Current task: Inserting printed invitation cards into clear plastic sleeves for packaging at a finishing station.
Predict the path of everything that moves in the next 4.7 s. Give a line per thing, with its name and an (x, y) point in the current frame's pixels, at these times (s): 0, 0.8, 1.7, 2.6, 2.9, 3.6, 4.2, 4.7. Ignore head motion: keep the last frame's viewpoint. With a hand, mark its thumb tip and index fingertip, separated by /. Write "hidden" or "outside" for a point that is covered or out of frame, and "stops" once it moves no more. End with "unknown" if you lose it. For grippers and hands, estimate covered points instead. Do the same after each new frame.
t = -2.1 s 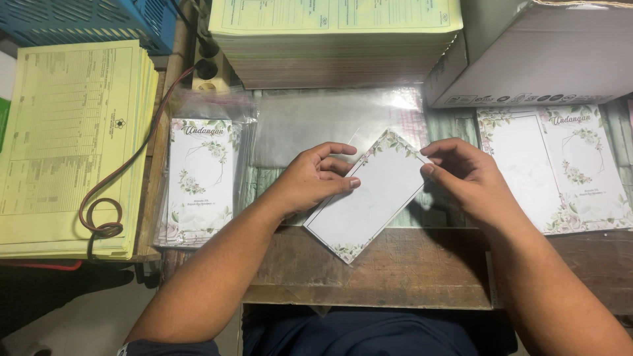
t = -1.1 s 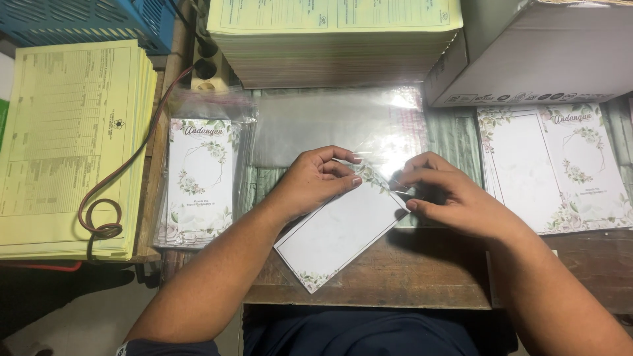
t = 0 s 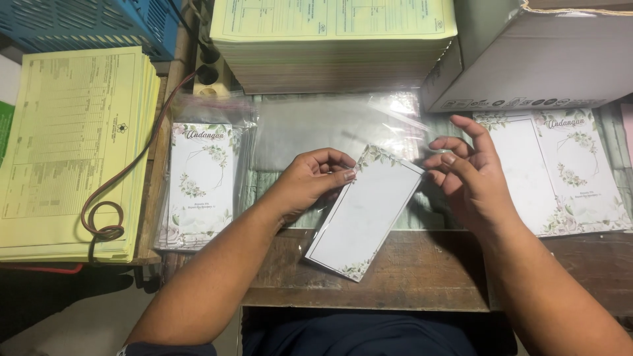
folded floral invitation card: (364, 212) (386, 185) (407, 159) (397, 168) (394, 174) (342, 108) (192, 167) (198, 174)
clear plastic sleeve: (370, 196) (386, 177) (408, 152) (399, 160) (396, 165) (347, 100) (199, 158) (203, 164)
left hand: (351, 175)/(350, 163) (352, 183)/(353, 169) (356, 196)/(358, 184) (343, 206)/(349, 197) (352, 183)/(352, 172) (320, 159)/(319, 151) (220, 192)/(215, 179) (244, 195)/(211, 164)
right hand: (442, 157)/(453, 121) (420, 173)/(426, 138) (444, 151)/(455, 128) (427, 165)/(433, 136) (424, 168)/(428, 139) (430, 162)/(428, 139) (415, 173)/(408, 156) (409, 182)/(402, 170)

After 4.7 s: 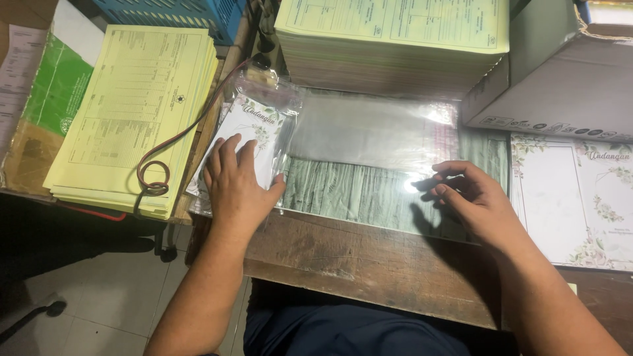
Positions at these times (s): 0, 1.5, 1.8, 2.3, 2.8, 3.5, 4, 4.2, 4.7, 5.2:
folded floral invitation card: (580, 201) (580, 201) (580, 201) (577, 196) (583, 194) (597, 202) (439, 144) (421, 182) (420, 203) (393, 202)
left hand: (278, 177)/(254, 144) (394, 195)/(403, 172) (395, 210)/(401, 182) (394, 226)/(397, 196) (393, 227)/(393, 199) (392, 216)/(399, 183) (371, 154)/(357, 113) (369, 164)/(362, 123) (376, 204)/(382, 180) (355, 161)/(366, 126)
right hand: (438, 188)/(434, 176) (509, 212)/(538, 214) (503, 214)/(531, 202) (537, 207)/(542, 189) (545, 204)/(556, 183) outside (492, 166)/(500, 146) (473, 183)/(482, 164) (453, 205)/(459, 188) (401, 221)/(392, 199)

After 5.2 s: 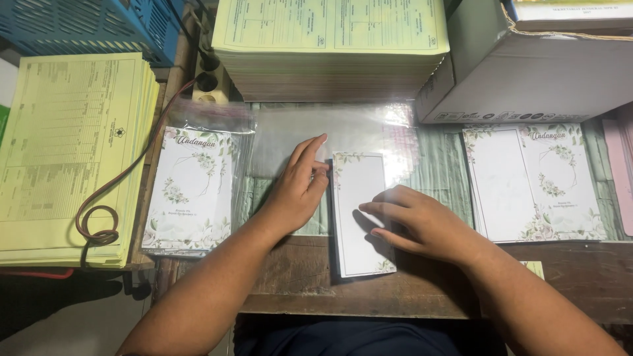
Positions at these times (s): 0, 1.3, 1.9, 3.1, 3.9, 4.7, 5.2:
folded floral invitation card: (362, 213) (355, 218) (356, 218) (355, 220) (398, 216) (398, 248) (385, 257)
left hand: (319, 175)/(325, 138) (357, 259)/(359, 184) (357, 259)/(359, 184) (349, 199)/(334, 160) (329, 163)/(331, 157) (333, 163)/(338, 159) (330, 162)/(333, 162)
right hand: (373, 230)/(362, 208) (395, 262)/(399, 261) (379, 230)/(377, 205) (384, 211)/(388, 180) (408, 208)/(402, 185) (398, 232)/(384, 219) (393, 245)/(377, 240)

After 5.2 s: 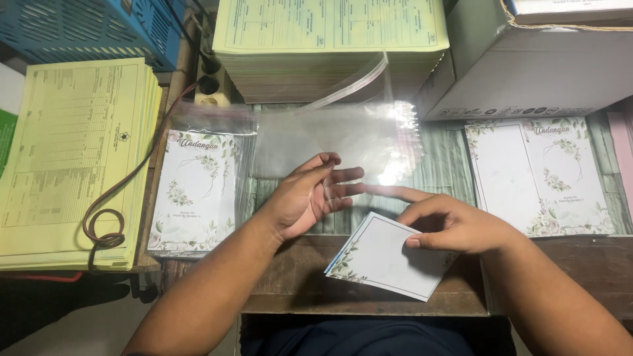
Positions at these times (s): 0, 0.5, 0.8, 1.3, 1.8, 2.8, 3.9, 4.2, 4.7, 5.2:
folded floral invitation card: (392, 257) (401, 261) (414, 276) (420, 286) (442, 146) (426, 136) (412, 152) (397, 171) (383, 191) (393, 171)
clear plastic sleeve: (346, 143) (372, 165) (359, 211) (356, 231) (359, 243) (354, 250) (345, 247) (343, 245) stops
left hand: (333, 163)/(337, 163) (339, 172)/(342, 175) (336, 174)/(339, 174) (345, 177)/(342, 168) (350, 187)/(349, 169) (353, 194)/(355, 175) (353, 183)/(353, 169) (350, 183)/(351, 169) (353, 187)/(352, 172) (349, 196)/(353, 188)
right hand: (399, 245)/(383, 241) (402, 243)/(385, 228) (401, 260)/(384, 245) (401, 263)/(387, 253) (457, 164)/(450, 134) (437, 162)/(443, 141) (425, 177)/(431, 156) (413, 198)/(413, 172) (424, 178)/(430, 143) (442, 156)/(447, 132)

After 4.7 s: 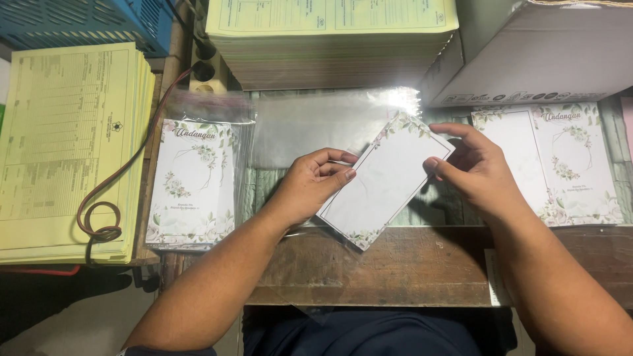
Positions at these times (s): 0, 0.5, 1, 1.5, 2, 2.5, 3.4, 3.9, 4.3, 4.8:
folded floral invitation card: (385, 180) (395, 159) (371, 192) (355, 209) (347, 228) (338, 241) (380, 213) (381, 191) (387, 182) (383, 186)
clear plastic sleeve: (341, 235) (341, 234) (341, 231) (342, 228) (343, 229) (345, 231) (387, 197) (382, 174) stops
left hand: (353, 175)/(353, 160) (350, 185)/(354, 177) (347, 181)/(351, 167) (348, 182)/(352, 169) (351, 184)/(355, 172) (354, 188)/(360, 175) (355, 182)/(355, 169) (350, 174)/(350, 161) (352, 193)/(354, 175) (349, 193)/(351, 178)
right hand: (427, 166)/(434, 129) (446, 143)/(451, 118) (428, 160)/(424, 146) (412, 183)/(403, 168) (407, 195)/(394, 185) (397, 215)/(382, 205) (438, 155)/(458, 108) (411, 180)/(418, 129) (420, 175)/(418, 132) (410, 182)/(406, 142)

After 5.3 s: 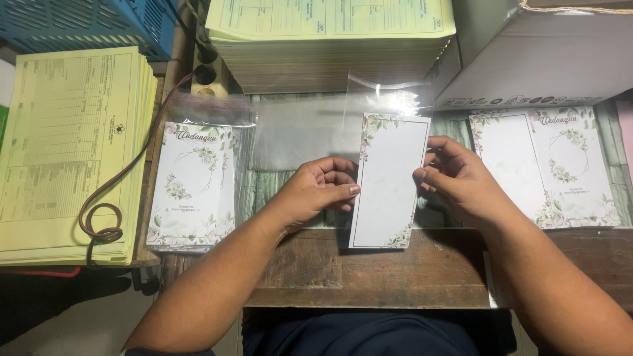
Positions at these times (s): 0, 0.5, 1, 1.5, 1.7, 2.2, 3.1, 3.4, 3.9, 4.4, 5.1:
folded floral invitation card: (390, 180) (373, 165) (246, 102) (146, 114) (182, 174) (194, 184) stops
clear plastic sleeve: (389, 165) (372, 150) (251, 90) (159, 100) (189, 164) (200, 171) stops
folded floral invitation card: (541, 168) (541, 168) (541, 168) (541, 168) (541, 168) (541, 168) (541, 168) (541, 168) (543, 167) (447, 181) (395, 192)
left hand: (355, 189)/(355, 171) (341, 170)/(341, 159) (257, 160)/(272, 147) (171, 194)/(185, 178) (212, 190)/(218, 173) (242, 180)/(223, 158) (352, 211)/(354, 199) (366, 199)/(362, 197) (369, 197)/(361, 198) (358, 184)/(348, 142) (361, 206)/(363, 173)
right hand: (420, 173)/(418, 144) (421, 167)/(416, 145) (415, 172)/(404, 153) (409, 181)/(396, 163) (404, 188)/(391, 169) (405, 193)/(391, 178) (411, 178)/(407, 167) (467, 163)/(501, 128) (509, 149)/(509, 143) (522, 176)/(532, 139) (444, 173)/(452, 138)

